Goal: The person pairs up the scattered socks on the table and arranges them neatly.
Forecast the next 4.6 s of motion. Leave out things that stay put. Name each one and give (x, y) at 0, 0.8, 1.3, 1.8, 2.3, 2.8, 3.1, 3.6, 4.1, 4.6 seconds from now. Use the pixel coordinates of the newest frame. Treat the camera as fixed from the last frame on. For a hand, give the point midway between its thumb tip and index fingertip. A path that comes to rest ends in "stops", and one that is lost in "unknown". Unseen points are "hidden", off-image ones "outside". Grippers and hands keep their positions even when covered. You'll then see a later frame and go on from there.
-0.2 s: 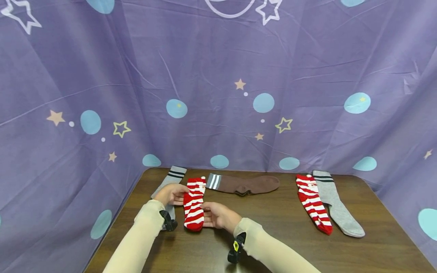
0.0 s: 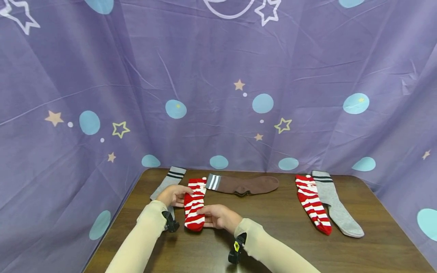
red and white striped sock: (195, 205) (196, 206) (198, 205) (200, 203) (200, 202) (204, 199) (205, 198) (205, 201) (206, 204) (208, 203)
right hand: (191, 212) (198, 213) (203, 212) (207, 210) (205, 212) (212, 205) (215, 204) (215, 206) (219, 206) (221, 201)

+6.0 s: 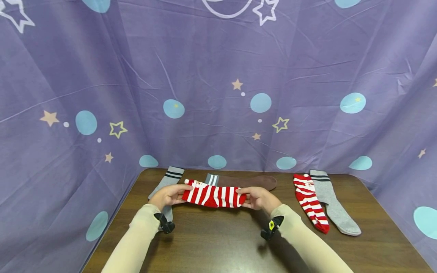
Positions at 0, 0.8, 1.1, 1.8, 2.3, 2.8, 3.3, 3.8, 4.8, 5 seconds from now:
red and white striped sock: (214, 196) (225, 194) (228, 193) (233, 195) (236, 194) (237, 195) (240, 198) (241, 200) stops
left hand: (188, 189) (197, 186) (198, 186) (203, 186) (205, 188) (205, 189) (207, 192) (208, 195) stops
right hand: (231, 192) (243, 186) (246, 187) (251, 187) (255, 187) (257, 189) (259, 192) (260, 194) stops

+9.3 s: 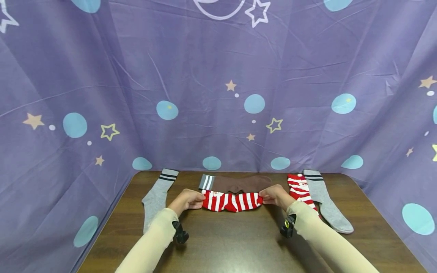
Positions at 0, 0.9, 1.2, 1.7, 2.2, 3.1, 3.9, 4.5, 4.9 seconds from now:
left hand: (201, 199) (200, 199) (201, 199) (201, 199) (201, 199) (196, 189) (234, 176) (261, 187) (271, 194)
right hand: (254, 195) (253, 196) (254, 196) (253, 196) (254, 196) (260, 190) (281, 177) (298, 179) (304, 186)

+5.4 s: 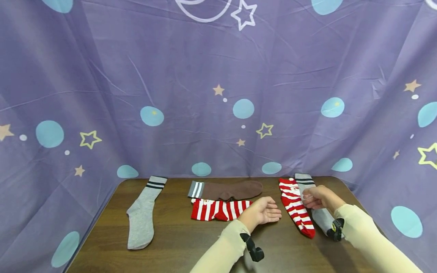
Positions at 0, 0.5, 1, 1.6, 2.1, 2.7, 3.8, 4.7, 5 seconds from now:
red and white striped sock: (295, 208) (295, 208) (295, 208) (293, 210) (292, 211) (296, 209) (295, 212) (292, 217) (292, 218)
left hand: (272, 206) (279, 207) (280, 209) (281, 210) (282, 210) (284, 206) (285, 202) (282, 202) (282, 199)
right hand: (299, 197) (298, 200) (296, 205) (293, 208) (291, 207) (289, 209) (286, 206) (286, 216) (286, 217)

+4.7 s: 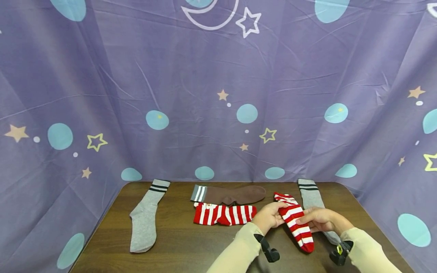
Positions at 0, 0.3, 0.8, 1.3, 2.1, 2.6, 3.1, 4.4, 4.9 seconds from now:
red and white striped sock: (295, 221) (295, 222) (291, 216) (286, 205) (285, 197) (281, 191) (276, 187) (254, 186) (245, 187)
left hand: (286, 207) (285, 204) (281, 195) (270, 188) (259, 185) (250, 185) (245, 185) (218, 182) (210, 182)
right hand: (290, 222) (290, 222) (286, 220) (285, 212) (290, 203) (294, 194) (293, 189) (278, 185) (269, 184)

